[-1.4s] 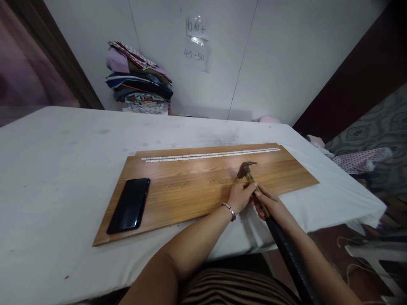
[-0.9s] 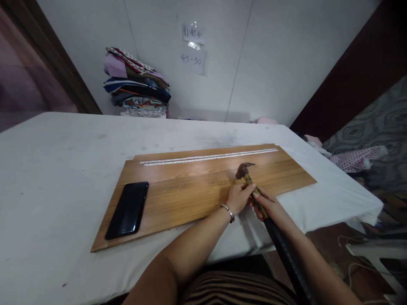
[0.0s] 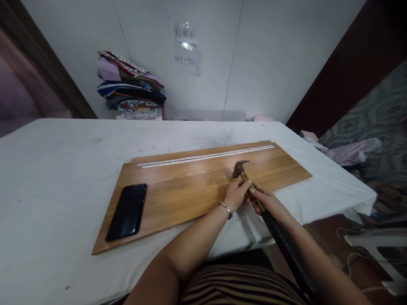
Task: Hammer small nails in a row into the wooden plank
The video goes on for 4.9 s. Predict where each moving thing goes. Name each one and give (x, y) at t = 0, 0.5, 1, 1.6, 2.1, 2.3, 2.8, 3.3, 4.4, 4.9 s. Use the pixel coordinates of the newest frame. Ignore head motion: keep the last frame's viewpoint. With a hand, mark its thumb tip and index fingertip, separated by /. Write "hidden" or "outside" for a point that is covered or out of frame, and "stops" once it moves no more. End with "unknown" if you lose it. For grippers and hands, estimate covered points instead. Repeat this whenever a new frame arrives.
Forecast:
left hand: (253, 178)/(250, 192) (251, 180)/(250, 191) (253, 180)/(251, 193) (253, 178)/(252, 191) (255, 178)/(250, 184) (254, 177)/(250, 184) (258, 179)/(254, 186) (256, 176)/(253, 181) (257, 179)/(252, 184) (258, 179)/(253, 185)
right hand: (248, 189)/(242, 184) (248, 189)/(242, 183) (249, 190)/(243, 183) (249, 190)/(243, 183) (249, 190)/(243, 182) (249, 191)/(243, 181) (253, 188)/(246, 182) (262, 186)/(258, 181) (258, 205)/(255, 188) (258, 204)/(255, 186)

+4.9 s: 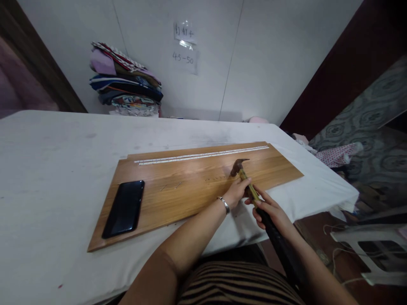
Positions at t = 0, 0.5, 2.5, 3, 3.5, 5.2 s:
claw hammer with yellow and black handle: (262, 211) (263, 211) (242, 201) (230, 203) (217, 205) (216, 208)
left hand: (255, 176)/(249, 183) (255, 177)/(249, 182) (239, 173)/(241, 177) unknown
right hand: (255, 200)/(251, 184) (256, 199)/(251, 184) (257, 177)/(250, 173) unknown

